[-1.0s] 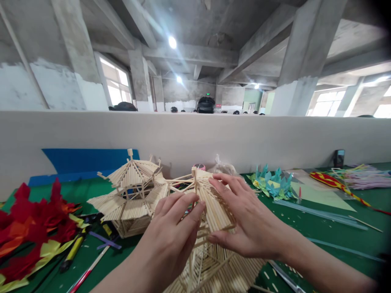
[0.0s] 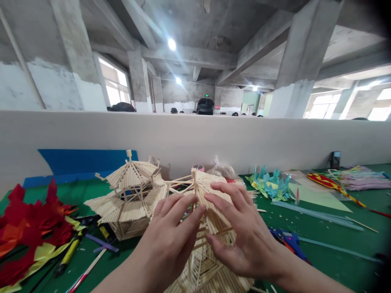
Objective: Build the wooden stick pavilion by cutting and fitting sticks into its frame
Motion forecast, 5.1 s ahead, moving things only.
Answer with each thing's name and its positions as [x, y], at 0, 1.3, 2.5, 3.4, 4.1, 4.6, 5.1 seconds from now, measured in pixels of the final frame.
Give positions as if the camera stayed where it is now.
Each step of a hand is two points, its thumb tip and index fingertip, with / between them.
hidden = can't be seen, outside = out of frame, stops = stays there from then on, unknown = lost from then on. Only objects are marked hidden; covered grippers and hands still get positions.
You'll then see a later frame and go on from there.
left hand: [191, 222]/[211, 210] [189, 223]/[205, 213] [187, 221]/[202, 211] [198, 201]/[203, 203] [192, 220]/[204, 200] stops
right hand: [213, 233]/[205, 198] [214, 234]/[212, 241] [216, 235]/[216, 244] [217, 234]/[214, 241] [216, 234]/[215, 240] [216, 235]/[215, 240] [217, 237]/[219, 234]

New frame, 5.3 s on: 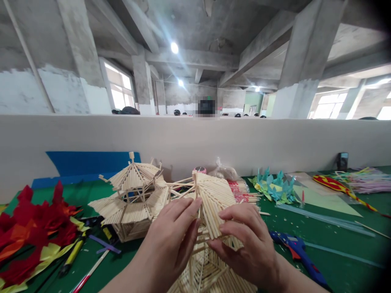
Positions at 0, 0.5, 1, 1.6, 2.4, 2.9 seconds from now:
left hand: [193, 223]/[205, 203] [193, 223]/[205, 201] [194, 225]/[202, 200] [200, 215]/[206, 191] [204, 213]/[203, 226] [206, 212]/[202, 228]
right hand: [218, 239]/[222, 234] [219, 237]/[218, 236] [219, 236]/[218, 237] [220, 239]/[220, 234] [213, 239]/[213, 229] [214, 241]/[218, 229]

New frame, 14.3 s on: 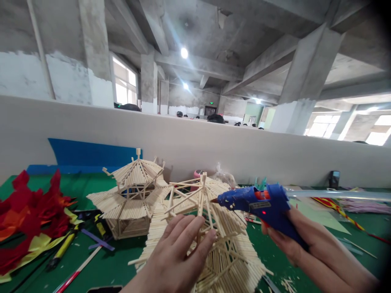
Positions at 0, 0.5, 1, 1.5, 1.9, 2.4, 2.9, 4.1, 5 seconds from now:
blue hot glue gun: [270, 205] [298, 228] [324, 250] [302, 259] [307, 260] stops
left hand: [196, 252]/[212, 236] [193, 244]/[215, 236] [199, 240]/[214, 232] [199, 241]/[213, 233] [201, 236]/[216, 228] [206, 239]/[213, 216] [204, 237]/[213, 214] [200, 234]/[215, 208] [199, 235]/[216, 210]

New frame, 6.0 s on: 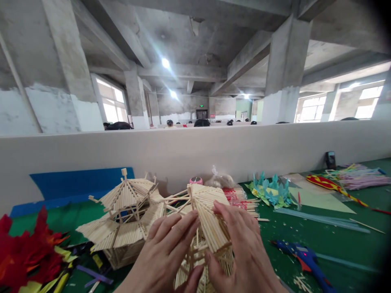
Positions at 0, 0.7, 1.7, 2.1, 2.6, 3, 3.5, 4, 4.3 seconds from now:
left hand: [190, 253]/[200, 221] [192, 253]/[204, 223] [193, 258]/[203, 225] [192, 259]/[202, 224] [192, 257]/[203, 224] [191, 258]/[203, 225] [193, 270]/[201, 226] [197, 262]/[203, 224] [196, 260]/[203, 223]
right hand: [216, 250]/[216, 205] [217, 251]/[217, 208] [218, 255]/[220, 212] [219, 252]/[219, 210] [220, 251]/[219, 209] [220, 252]/[219, 211] [222, 260]/[223, 214] [218, 251]/[219, 209] [218, 252]/[220, 208]

